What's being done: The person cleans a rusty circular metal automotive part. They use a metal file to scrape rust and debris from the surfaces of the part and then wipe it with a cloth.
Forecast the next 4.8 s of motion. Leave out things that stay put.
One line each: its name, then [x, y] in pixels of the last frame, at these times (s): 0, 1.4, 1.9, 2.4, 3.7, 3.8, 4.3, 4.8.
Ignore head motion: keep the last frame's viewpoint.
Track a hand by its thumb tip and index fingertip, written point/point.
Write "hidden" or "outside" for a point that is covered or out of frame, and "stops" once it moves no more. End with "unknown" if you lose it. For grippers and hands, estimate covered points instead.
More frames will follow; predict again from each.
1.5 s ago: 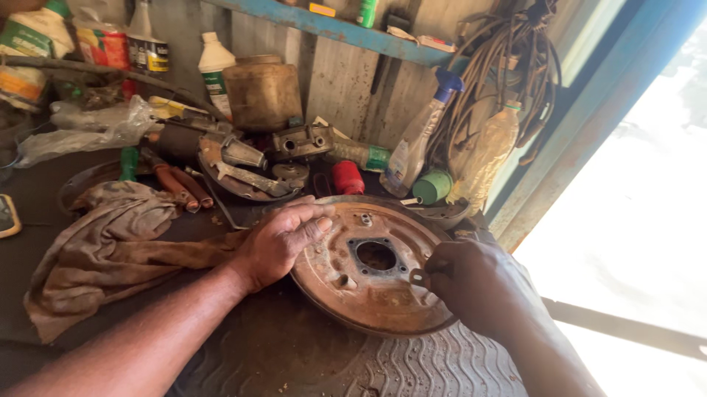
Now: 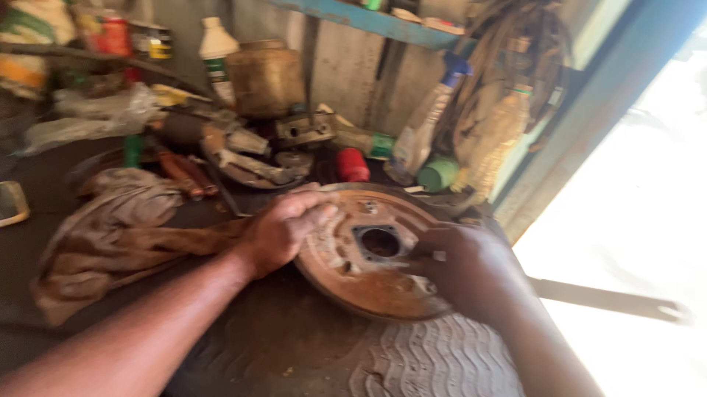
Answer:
left hand: [330, 208]/[335, 197] [321, 202]/[330, 195] [324, 203]/[333, 199] [324, 201]/[337, 198] [343, 205]/[352, 197] stops
right hand: [412, 264]/[416, 256] [408, 258]/[403, 252] [421, 248]/[423, 251] [435, 252]/[444, 251] [441, 253]/[448, 259] [437, 249]/[441, 257] [453, 257]/[455, 255] [462, 255]/[460, 266]

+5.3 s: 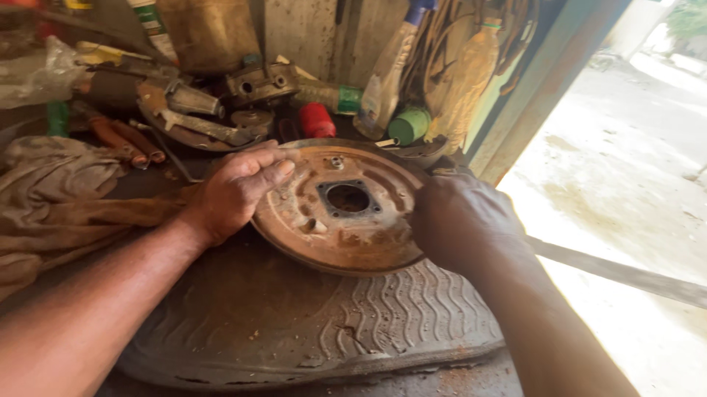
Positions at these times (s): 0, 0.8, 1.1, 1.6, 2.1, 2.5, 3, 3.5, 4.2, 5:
right hand: [422, 222]/[427, 227] [406, 225]/[416, 224] [411, 214]/[414, 222] [396, 223]/[399, 231] [381, 209]/[392, 215] [394, 212]/[401, 216] [403, 213]/[407, 217] [385, 214]/[392, 219] [390, 205]/[398, 216] [393, 214]/[400, 219]

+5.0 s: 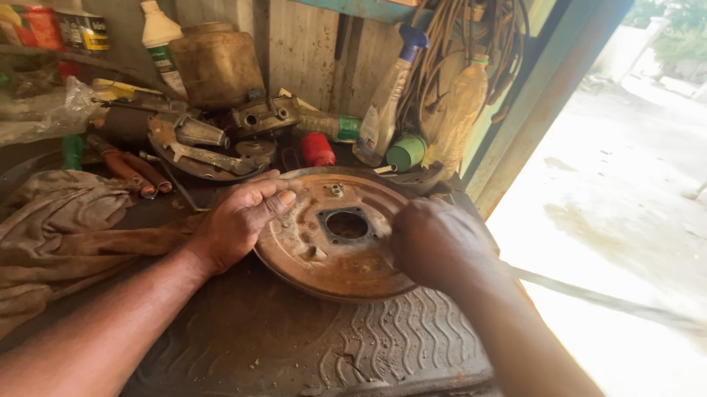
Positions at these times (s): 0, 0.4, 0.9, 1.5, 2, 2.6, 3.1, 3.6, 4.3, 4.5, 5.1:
right hand: [396, 242]/[404, 245] [405, 250]/[412, 252] [404, 262]/[415, 260] [422, 257]/[428, 260] [421, 250]/[427, 256] [415, 245]/[424, 253] [399, 253]/[408, 254] [395, 230]/[397, 239] [376, 212]/[382, 214] [377, 217]/[387, 219] [387, 215]/[401, 216]

